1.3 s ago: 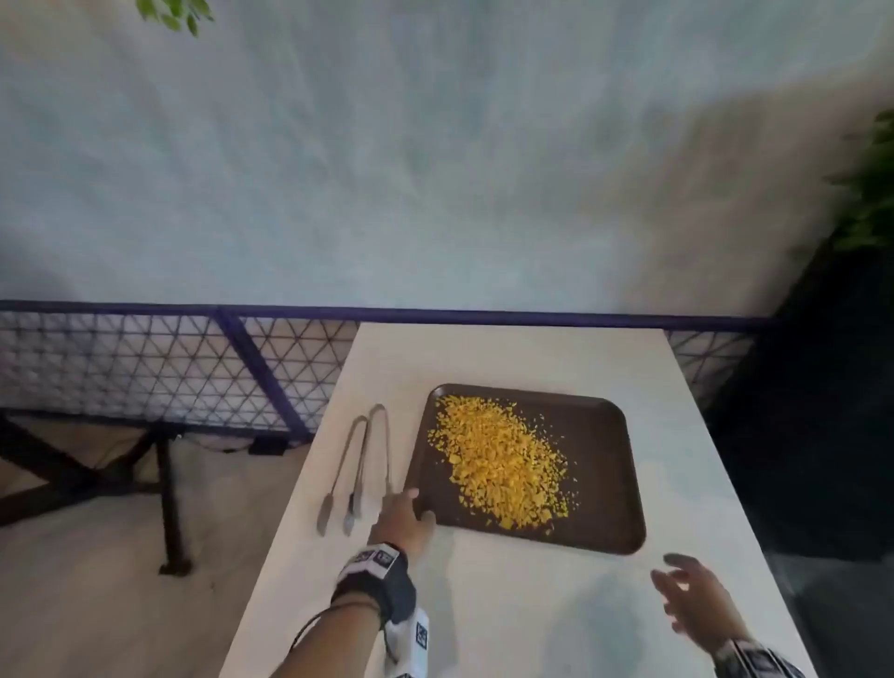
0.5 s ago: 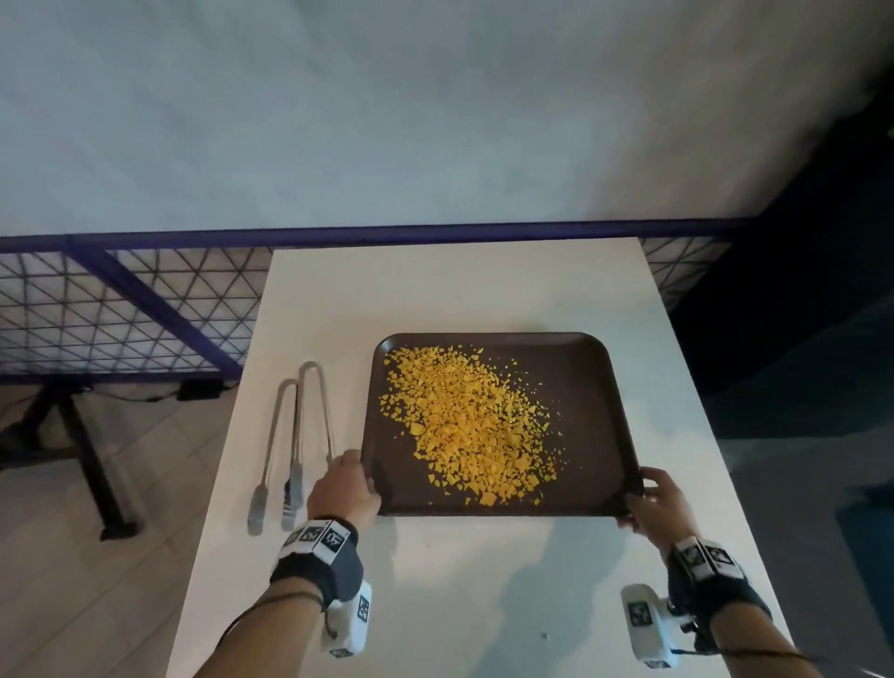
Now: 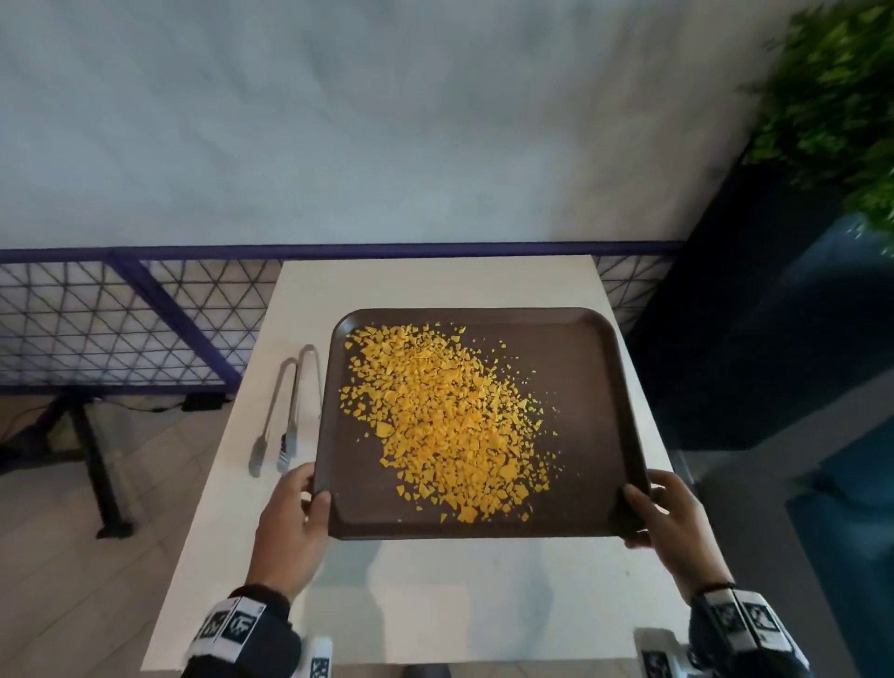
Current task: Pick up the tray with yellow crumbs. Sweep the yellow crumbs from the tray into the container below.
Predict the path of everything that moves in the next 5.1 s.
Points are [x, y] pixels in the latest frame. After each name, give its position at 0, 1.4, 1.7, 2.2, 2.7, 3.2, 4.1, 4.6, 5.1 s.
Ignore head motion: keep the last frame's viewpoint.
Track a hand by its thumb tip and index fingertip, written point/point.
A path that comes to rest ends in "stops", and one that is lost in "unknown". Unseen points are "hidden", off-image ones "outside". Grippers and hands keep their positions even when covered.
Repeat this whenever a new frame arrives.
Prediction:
brown plastic tray: [478, 419] outside outside outside outside [378, 665] [369, 665] [361, 666] [360, 671]
yellow crumbs: [440, 419] outside outside outside outside [342, 657] [327, 669] [318, 671] [324, 655]
left hand: [323, 493]/[326, 467] outside outside outside outside outside outside outside outside
right hand: [630, 490]/[632, 482] outside outside outside outside outside outside outside outside

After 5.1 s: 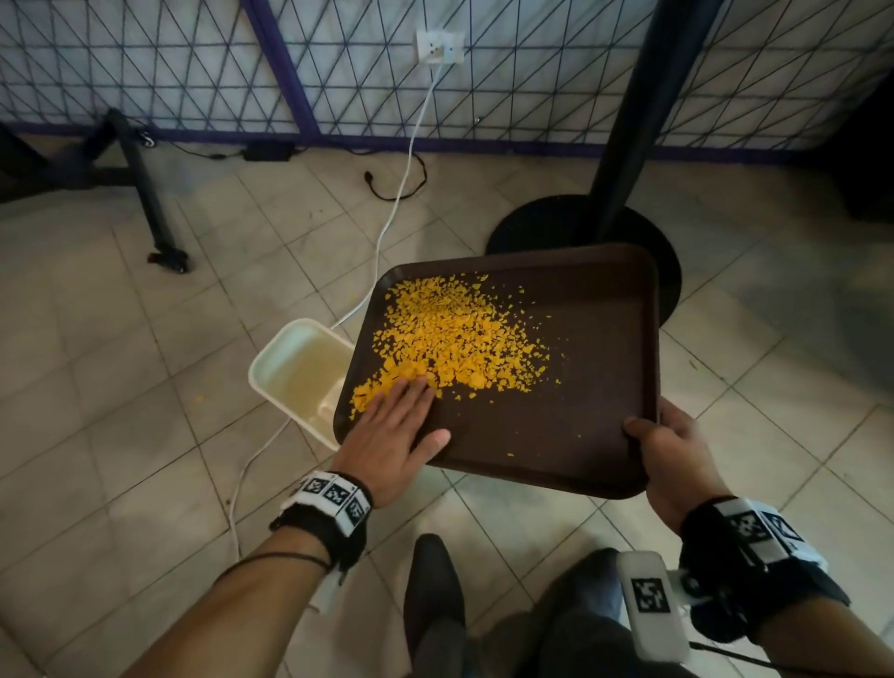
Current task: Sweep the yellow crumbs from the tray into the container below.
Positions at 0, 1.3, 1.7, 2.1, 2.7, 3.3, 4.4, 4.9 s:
yellow crumbs: [450, 340] [445, 324] [432, 335] [427, 337] [425, 334] [413, 329] [404, 316] [390, 339]
left hand: [444, 433]/[433, 385] [440, 437]/[424, 388] [511, 484]/[503, 424] [565, 501]/[563, 435] [560, 415]/[553, 364] [496, 400]/[483, 351] [471, 365]/[451, 324] [573, 351]/[561, 297]
right hand: [628, 424]/[614, 396] [634, 421]/[622, 397] [635, 422]/[625, 397] [624, 420]/[614, 396] [619, 420]/[611, 393] [608, 419]/[602, 393] [603, 418]/[593, 391] [593, 415]/[587, 385]

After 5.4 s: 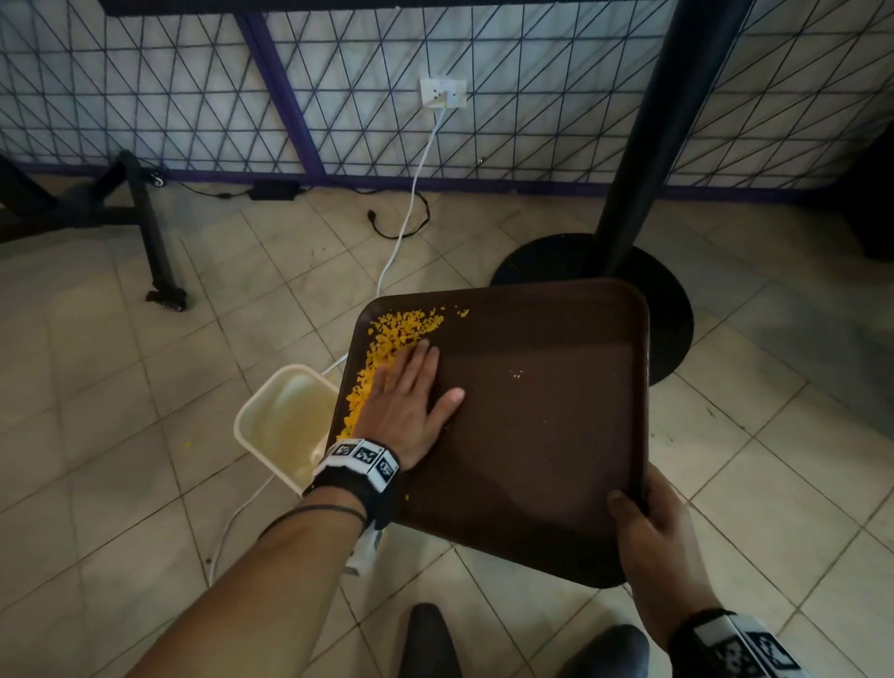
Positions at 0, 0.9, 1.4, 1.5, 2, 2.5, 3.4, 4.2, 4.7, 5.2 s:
brown plastic tray: [493, 418] [496, 409] [494, 411] [493, 409] [501, 411] [503, 409] [488, 401] [483, 404] [483, 402] [482, 394]
yellow crumbs: [380, 356] [401, 427] [381, 417] [378, 430] [389, 457] [387, 445] [378, 426] [341, 399] [343, 412] [369, 441]
left hand: [457, 390]/[436, 348] [435, 320]/[409, 289] [390, 362]/[370, 340] [399, 339]/[379, 314] [424, 359]/[401, 329] [412, 366]/[393, 339] [401, 317]/[372, 297] [431, 386]/[405, 351] [448, 423]/[425, 376] [399, 332]/[373, 308]
right hand: [612, 491]/[599, 459] [614, 485]/[603, 459] [615, 489]/[600, 456] [611, 489]/[598, 454] [617, 489]/[607, 452] [618, 486]/[607, 453] [604, 476]/[593, 445] [597, 475]/[587, 441] stops

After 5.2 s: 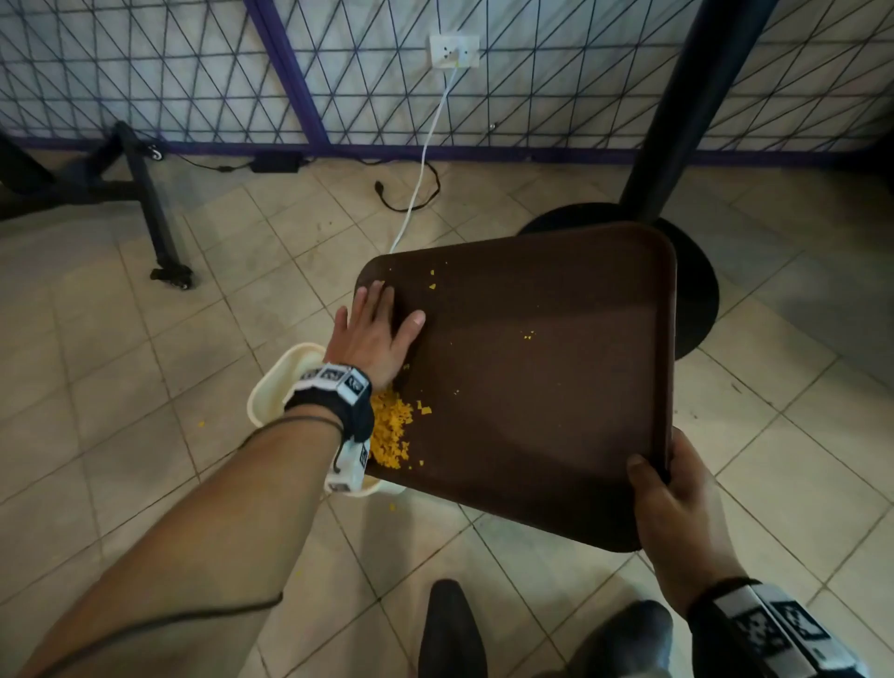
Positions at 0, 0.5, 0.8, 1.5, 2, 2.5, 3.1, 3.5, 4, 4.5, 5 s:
yellow crumbs: [390, 426] [391, 417] [387, 433] [382, 438] [385, 422] [351, 414] [348, 419] [346, 434] [349, 439] [358, 476] [349, 454]
left hand: [418, 314]/[389, 290] [393, 416]/[374, 387] [425, 324]/[404, 290] [399, 341]/[372, 315] [383, 412]/[364, 388] [415, 452]/[387, 406] [401, 436]/[372, 398] [460, 463]/[434, 406] [438, 510]/[424, 450] [364, 415]/[356, 394] [382, 466]/[362, 427]
right hand: [629, 454]/[621, 423] [631, 454]/[622, 420] [624, 453]/[611, 421] [624, 454]/[608, 428] [621, 455]/[615, 419] [616, 451]/[603, 423] [612, 448]/[604, 413] [611, 449]/[601, 415] [610, 450]/[598, 426] [612, 449]/[601, 418] [614, 450]/[604, 420]

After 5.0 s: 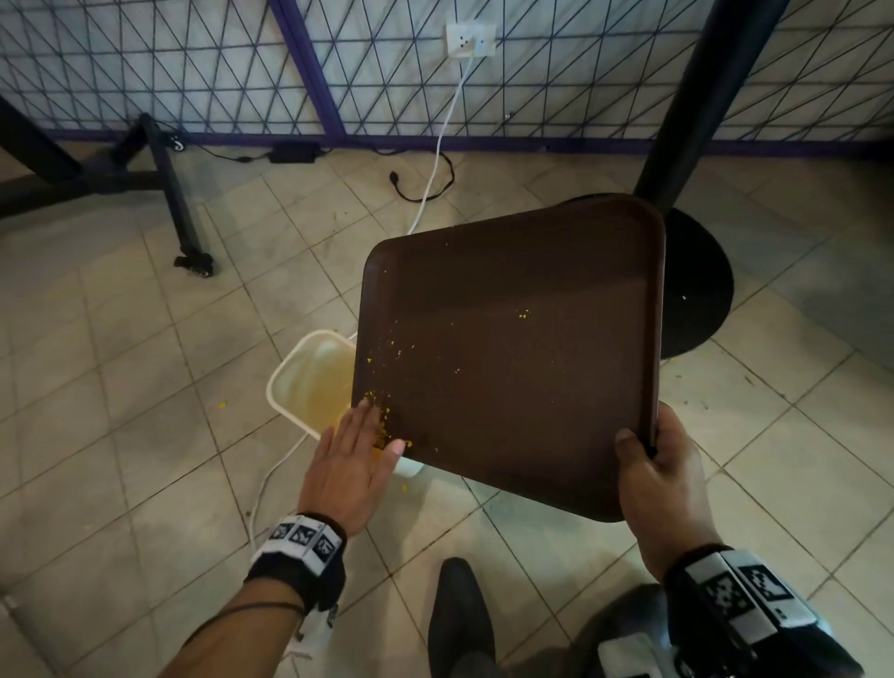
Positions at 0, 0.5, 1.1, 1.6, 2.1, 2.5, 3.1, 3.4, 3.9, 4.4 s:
brown plastic tray: [506, 354] [504, 351] [509, 351] [506, 352] [508, 356] [509, 354] [508, 351] [509, 351] [515, 349] [516, 338]
yellow crumbs: [365, 430] [357, 412] hidden hidden [352, 426] stops
left hand: [396, 442]/[378, 407] [388, 450]/[369, 420] [407, 416]/[381, 389] [435, 363]/[405, 330] [468, 408]/[437, 361] [398, 443]/[374, 407] [409, 442]/[396, 404] [415, 464]/[396, 428] [424, 465]/[406, 429] [398, 438]/[381, 413]

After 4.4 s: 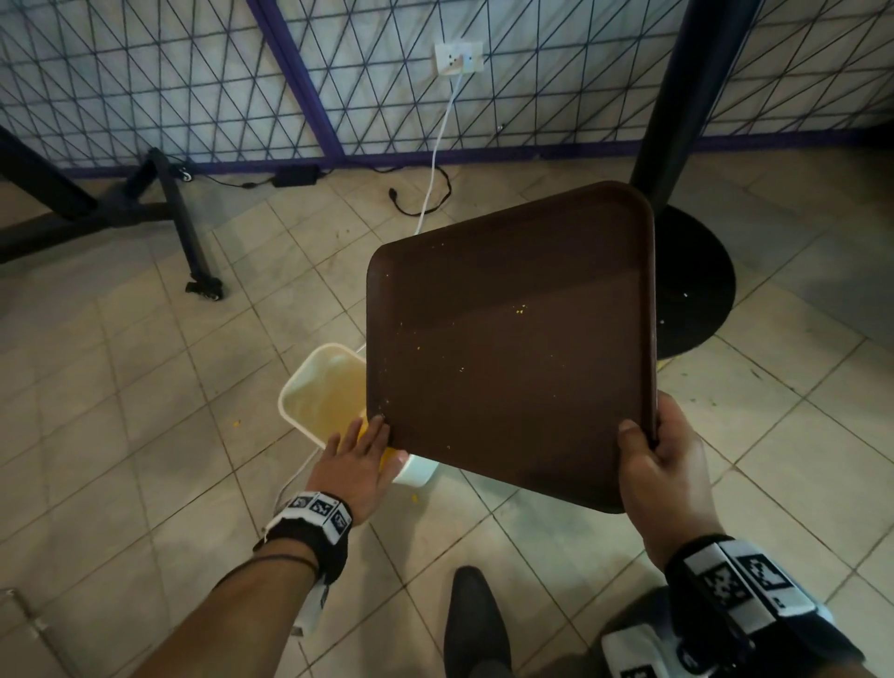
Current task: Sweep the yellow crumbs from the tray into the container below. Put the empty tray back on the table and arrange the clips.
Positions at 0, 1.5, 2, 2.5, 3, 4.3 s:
brown plastic tray: [508, 345] [520, 350] [518, 350] [515, 368] [533, 383] hidden
left hand: [402, 449]/[386, 425] [399, 449]/[384, 422] [421, 461]/[402, 427] [353, 416]/[347, 401] [362, 399]/[366, 395] unknown
right hand: [624, 420]/[614, 389] [639, 416]/[628, 386] [638, 417]/[626, 391] [661, 426]/[648, 391] [684, 395]/[672, 407] unknown

